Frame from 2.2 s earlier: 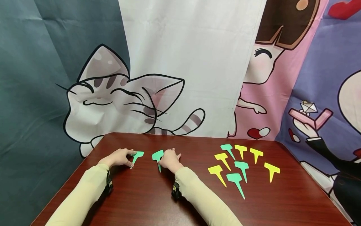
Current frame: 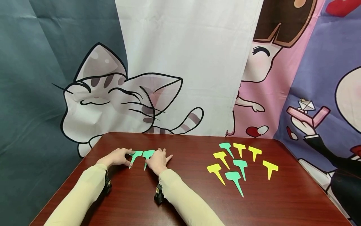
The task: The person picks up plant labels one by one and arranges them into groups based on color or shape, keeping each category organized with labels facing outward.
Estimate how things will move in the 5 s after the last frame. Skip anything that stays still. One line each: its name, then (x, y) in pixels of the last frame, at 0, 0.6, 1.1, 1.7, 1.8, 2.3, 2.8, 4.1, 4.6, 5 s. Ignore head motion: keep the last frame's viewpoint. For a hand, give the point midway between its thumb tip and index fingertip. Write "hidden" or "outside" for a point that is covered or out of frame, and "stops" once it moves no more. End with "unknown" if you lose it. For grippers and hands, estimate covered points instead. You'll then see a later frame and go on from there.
right hand: (147, 163) (151, 162) (156, 159) (167, 158) (170, 158) (184, 157) (199, 157) (234, 164) (243, 168) (245, 175)

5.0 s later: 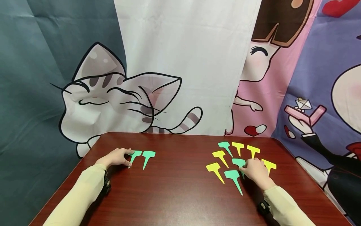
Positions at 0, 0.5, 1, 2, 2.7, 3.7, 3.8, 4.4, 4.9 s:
green T-shaped plant label: (240, 165) (240, 165) (240, 164) (239, 161) (231, 156) (210, 153) (209, 153) (197, 153) (188, 155)
right hand: (244, 173) (244, 170) (244, 170) (242, 169) (233, 163) (212, 159) (210, 158) (199, 159) (189, 160)

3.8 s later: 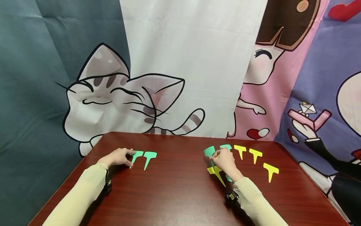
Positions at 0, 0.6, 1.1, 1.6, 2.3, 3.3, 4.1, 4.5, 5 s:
green T-shaped plant label: (210, 155) (199, 155) (190, 157) (181, 158) (174, 158) (167, 158) (163, 158) stops
right hand: (212, 160) (201, 161) (191, 162) (183, 163) (177, 162) (169, 162) (165, 161) stops

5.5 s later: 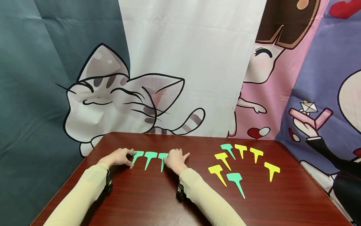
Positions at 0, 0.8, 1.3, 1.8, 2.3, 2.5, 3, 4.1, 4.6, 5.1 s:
right hand: (166, 161) (175, 157) (186, 159) (200, 161) (211, 164) (217, 165) (226, 170) (237, 184) (240, 185) (240, 185)

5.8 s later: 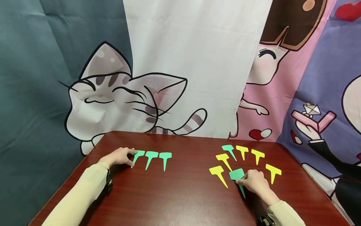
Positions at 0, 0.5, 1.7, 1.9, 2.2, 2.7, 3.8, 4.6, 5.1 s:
green T-shaped plant label: (239, 179) (239, 179) (231, 172) (228, 170) (222, 167) (216, 163) (199, 158) (189, 158) (187, 158)
right hand: (240, 185) (239, 184) (231, 176) (228, 175) (223, 172) (217, 168) (198, 163) (189, 162) (189, 162)

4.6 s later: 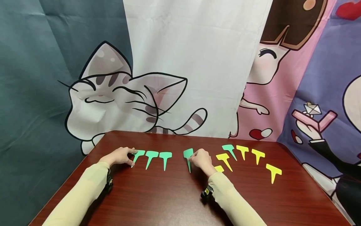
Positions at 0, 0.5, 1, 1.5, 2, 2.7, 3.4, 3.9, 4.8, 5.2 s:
green T-shaped plant label: (188, 158) (186, 158) (184, 158) (183, 158) (181, 158) stops
right hand: (189, 162) (189, 162) (188, 161) (187, 161) stops

